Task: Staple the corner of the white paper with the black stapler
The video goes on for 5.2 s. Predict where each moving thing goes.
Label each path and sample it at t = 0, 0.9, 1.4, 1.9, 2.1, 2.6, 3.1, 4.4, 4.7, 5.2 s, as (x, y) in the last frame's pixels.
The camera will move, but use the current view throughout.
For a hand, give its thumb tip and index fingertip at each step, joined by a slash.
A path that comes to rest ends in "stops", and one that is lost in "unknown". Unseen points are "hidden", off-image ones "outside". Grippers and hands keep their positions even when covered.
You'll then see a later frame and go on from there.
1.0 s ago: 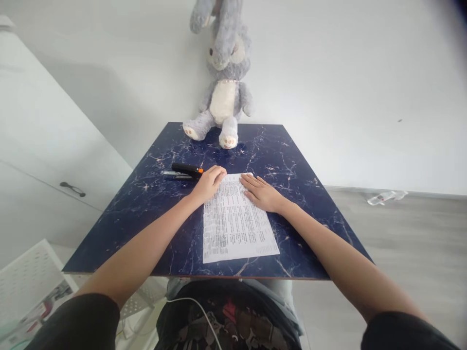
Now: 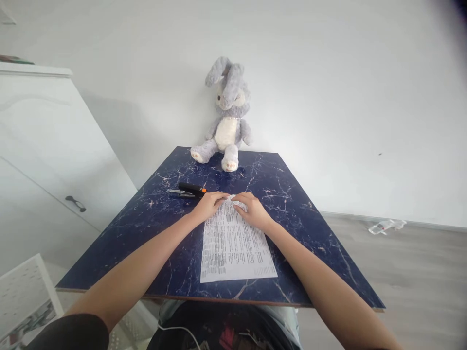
left hand: (225, 200)/(231, 197) (170, 180)/(175, 181) (175, 190)/(179, 189) (179, 194)/(183, 193) (179, 194)/(183, 193) (174, 195)/(177, 189) (183, 186)/(178, 184) (183, 179)/(173, 180) (179, 179)/(177, 180) (176, 177)/(180, 177)
right hand: (236, 207)/(231, 204) (238, 214)/(228, 212) (241, 210)/(233, 207) (245, 205)/(238, 202) (262, 195)/(260, 192) (271, 194)/(266, 190) (244, 201)/(243, 197) (201, 199)/(196, 188) (201, 197)/(195, 188) (192, 187)/(195, 182)

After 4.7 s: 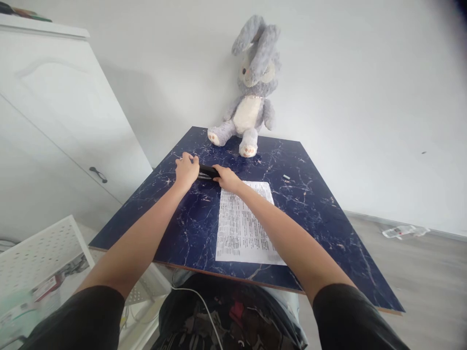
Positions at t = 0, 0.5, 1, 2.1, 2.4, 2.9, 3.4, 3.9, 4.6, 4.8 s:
black stapler: (207, 173) (210, 163) (276, 187) (274, 201) (274, 202) (270, 204) (265, 203) (259, 206) (283, 199) (280, 188)
white printed paper: (248, 222) (248, 222) (251, 223) (235, 217) (235, 218) (235, 219) (241, 225) stops
left hand: (196, 158)/(193, 159) (194, 156)/(198, 156) (241, 192)/(245, 184) (253, 212)/(259, 203) (252, 213)/(258, 200) (255, 218)/(262, 197) (262, 227)/(263, 196) (262, 226)/(261, 199) (260, 220)/(259, 194) (257, 210)/(260, 196)
right hand: (216, 179)/(211, 170) (209, 167)/(212, 163) (276, 189)/(277, 185) (271, 207)/(269, 202) (269, 209)/(265, 201) (265, 211)/(263, 205) (259, 199)/(260, 206) (253, 200)/(256, 201) (277, 203)/(279, 197) (276, 191)/(281, 188)

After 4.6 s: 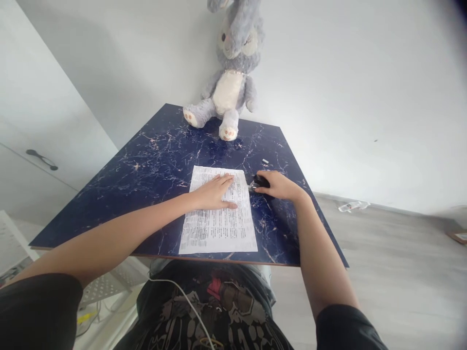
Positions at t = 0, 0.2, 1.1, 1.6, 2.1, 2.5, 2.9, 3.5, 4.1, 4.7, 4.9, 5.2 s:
black stapler: (260, 183) (257, 173) (258, 178) (254, 178) (254, 174) (242, 174) (241, 176) (243, 178) (242, 180) (242, 176) (233, 168) (231, 169)
left hand: (237, 205)/(237, 179) (234, 194)/(238, 181) (227, 195)/(235, 193) (227, 194)/(233, 197) (227, 191)/(235, 190) (227, 183)/(231, 170) (225, 177)/(231, 173) (222, 159)/(227, 166) (224, 161)/(229, 168) (221, 158)/(227, 163) (221, 159)/(225, 159) (224, 161)/(225, 162)
right hand: (254, 187)/(256, 182) (253, 175)/(258, 172) (257, 183)/(259, 178) (255, 183)/(256, 180) (251, 176)/(254, 175) (237, 178)/(238, 170) (252, 179)/(241, 173) (259, 183)/(244, 173) (258, 184)/(243, 173) (243, 183)/(235, 170) (243, 178)/(229, 169) (242, 178)/(226, 170)

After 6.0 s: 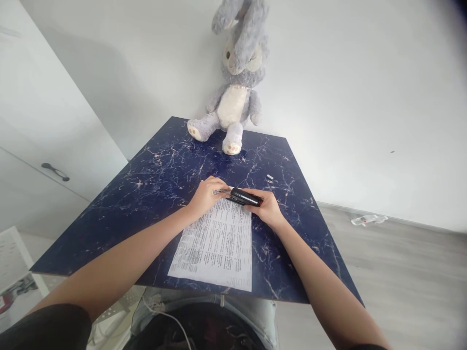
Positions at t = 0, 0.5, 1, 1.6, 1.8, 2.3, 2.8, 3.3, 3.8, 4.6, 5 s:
black stapler: (245, 197) (247, 199) (256, 201) (255, 195) (254, 205) (253, 212) (250, 212) (250, 212) (267, 183) (260, 186) (237, 200)
white printed paper: (216, 235) (216, 235) (216, 235) (216, 235) (216, 235) (216, 235) (216, 235) (216, 235) (214, 235) (227, 219) (227, 223)
left hand: (231, 193)/(232, 191) (233, 199)/(234, 196) (235, 211)/(240, 193) (235, 193)/(235, 183) (248, 167)/(249, 170) (263, 179)/(264, 180) (182, 165)/(183, 165) (177, 163)/(177, 161) (229, 202)/(233, 196) (226, 190)/(233, 185) (216, 172)/(223, 175)
right hand: (247, 207)/(240, 191) (248, 208)/(243, 192) (263, 206)/(255, 193) (260, 203)/(253, 190) (262, 209)/(251, 198) (260, 215)/(247, 207) (259, 215)/(246, 206) (258, 216)/(248, 207) (267, 187)/(271, 174) (259, 190)/(261, 178) (242, 204)/(235, 191)

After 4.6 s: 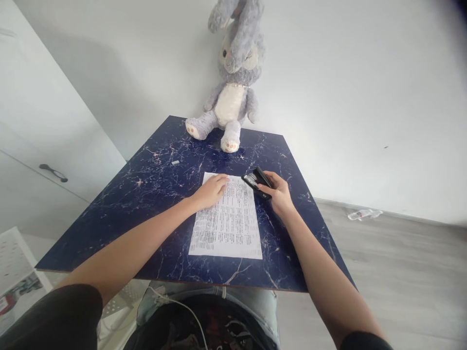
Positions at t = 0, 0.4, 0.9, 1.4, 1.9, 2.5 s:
black stapler: (258, 182) (236, 196) (235, 195) (236, 184) (246, 185) (241, 195)
small silver strip of staples: hidden hidden hidden hidden (231, 171) (233, 186)
left hand: (226, 186)/(232, 182) (215, 169)/(222, 172) (217, 170)/(222, 174) (224, 171)/(225, 173) (224, 171)/(223, 172) (237, 188)/(237, 185)
right hand: (257, 186)/(259, 174) (242, 199)/(234, 187) (247, 202)/(238, 186) (246, 196)/(231, 185) (252, 192)/(242, 179) (238, 201)/(238, 187)

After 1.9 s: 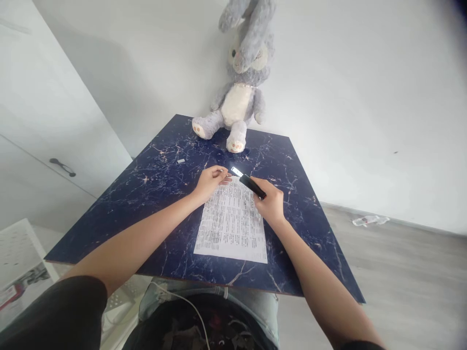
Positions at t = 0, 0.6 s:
black stapler: (252, 186) (247, 195)
small silver strip of staples: (236, 171) (239, 185)
left hand: (230, 170)/(229, 172) (243, 188)/(243, 186)
right hand: (257, 193)/(248, 179) (243, 201)/(244, 187)

